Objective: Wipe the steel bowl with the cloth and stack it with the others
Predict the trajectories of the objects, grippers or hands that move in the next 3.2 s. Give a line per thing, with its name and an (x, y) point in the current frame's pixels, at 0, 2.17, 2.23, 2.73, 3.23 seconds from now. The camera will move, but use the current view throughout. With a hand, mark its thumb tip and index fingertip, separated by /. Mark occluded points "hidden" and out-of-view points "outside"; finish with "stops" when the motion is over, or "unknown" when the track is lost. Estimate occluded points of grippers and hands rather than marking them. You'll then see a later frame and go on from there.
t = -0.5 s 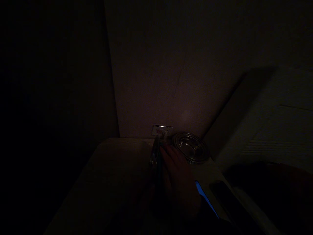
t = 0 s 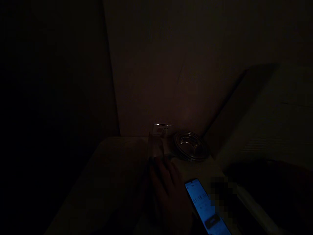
right hand: (157, 184)/(150, 166) (160, 172)/(152, 154) (158, 180)/(149, 162) (157, 174)/(149, 157) (153, 189)/(144, 179)

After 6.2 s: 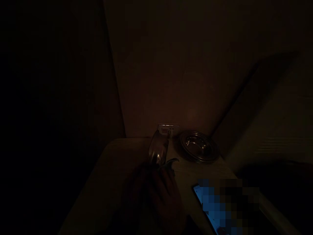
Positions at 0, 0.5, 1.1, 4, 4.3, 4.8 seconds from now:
dark blue-green cloth: (159, 178) (158, 178) (158, 179) (158, 178) (161, 168) (161, 168)
left hand: (143, 171)/(147, 165) (144, 176)/(147, 167) (144, 174)/(148, 167) (153, 174)/(155, 163) (155, 174)/(158, 165) (154, 174)/(157, 165)
right hand: (155, 192)/(145, 182) (159, 192)/(146, 181) (158, 189)/(149, 175) (160, 184)/(150, 171) (165, 158)/(156, 143) (167, 159)/(158, 143)

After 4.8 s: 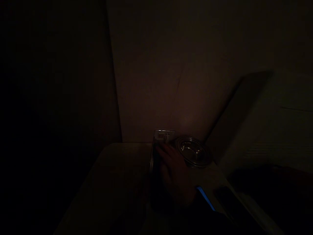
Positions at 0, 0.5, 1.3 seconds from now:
dark blue-green cloth: (158, 173) (156, 175) (156, 185)
right hand: (163, 164)/(155, 148) (162, 165)/(153, 151) (158, 197)/(151, 185)

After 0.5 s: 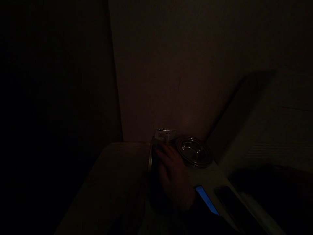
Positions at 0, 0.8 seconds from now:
dark blue-green cloth: (156, 174) (156, 184)
right hand: (163, 164)/(154, 150) (159, 196)/(152, 183)

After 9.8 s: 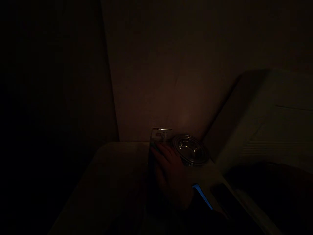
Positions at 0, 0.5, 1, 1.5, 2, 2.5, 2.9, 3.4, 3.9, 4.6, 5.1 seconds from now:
steel bowl: (155, 163) (152, 163) (154, 162) (157, 162) (154, 161) (151, 161) (155, 162) (155, 162) (155, 162) (156, 160) (148, 163)
dark blue-green cloth: (156, 174) (153, 176) (154, 182) (156, 183) (148, 185) (150, 187) (156, 185) (158, 178) (157, 176) (156, 179) (153, 178)
left hand: (151, 178)/(153, 167) (148, 188)/(151, 175) (146, 179)/(148, 170) (146, 180)/(148, 171) unknown
right hand: (158, 167)/(149, 152) (158, 174)/(149, 157) (155, 190)/(145, 177) (159, 190)/(150, 174) (153, 190)/(153, 170) (156, 198)/(154, 179) (163, 184)/(163, 164) (164, 175)/(159, 158) (161, 178)/(154, 161) (157, 186)/(148, 169) (156, 190)/(147, 172)

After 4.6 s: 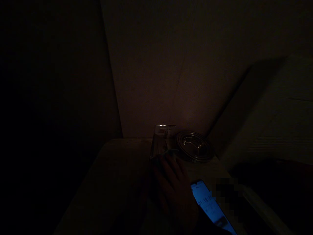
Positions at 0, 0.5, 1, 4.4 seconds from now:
steel bowl: (158, 157) (151, 159) (154, 157) (150, 156)
left hand: (151, 177)/(153, 168) (149, 175)/(151, 165) (149, 176)/(150, 168) (145, 168)/(146, 160)
right hand: (160, 182)/(151, 165) (159, 186)/(150, 168) (162, 169)/(154, 151) (154, 193)/(150, 176)

